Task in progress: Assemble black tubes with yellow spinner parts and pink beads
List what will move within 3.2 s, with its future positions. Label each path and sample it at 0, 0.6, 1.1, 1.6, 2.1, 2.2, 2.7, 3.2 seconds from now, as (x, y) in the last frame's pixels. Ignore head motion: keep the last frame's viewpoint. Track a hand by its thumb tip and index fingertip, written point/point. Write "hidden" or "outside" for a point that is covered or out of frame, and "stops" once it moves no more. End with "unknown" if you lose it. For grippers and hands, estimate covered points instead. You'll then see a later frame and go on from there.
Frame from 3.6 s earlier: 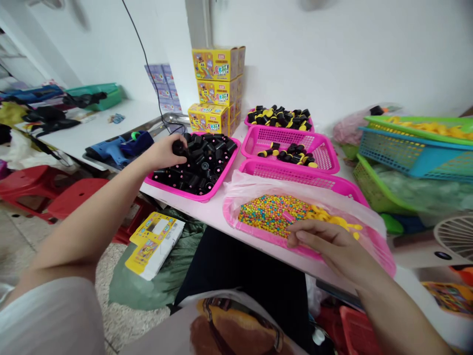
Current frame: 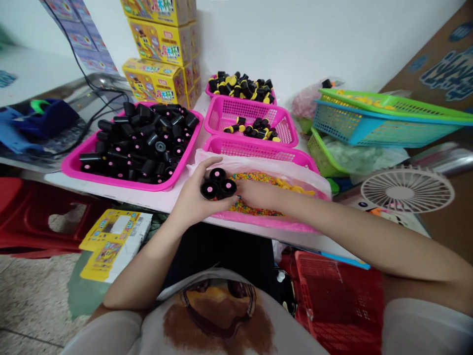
bunch of black tubes with pink centers: (218, 184) (222, 186) (224, 184) (223, 185) (223, 184) (224, 185) (230, 190) (228, 190)
small pink bead scoop: hidden (247, 188) (236, 182) hidden hidden hidden (231, 180) hidden
left hand: (236, 200)/(225, 165) (238, 198)/(228, 172) (238, 196)/(229, 173) (237, 195)/(228, 174) (238, 196)/(227, 171) (239, 198)/(227, 171) (241, 204)/(236, 176) (239, 204)/(235, 178)

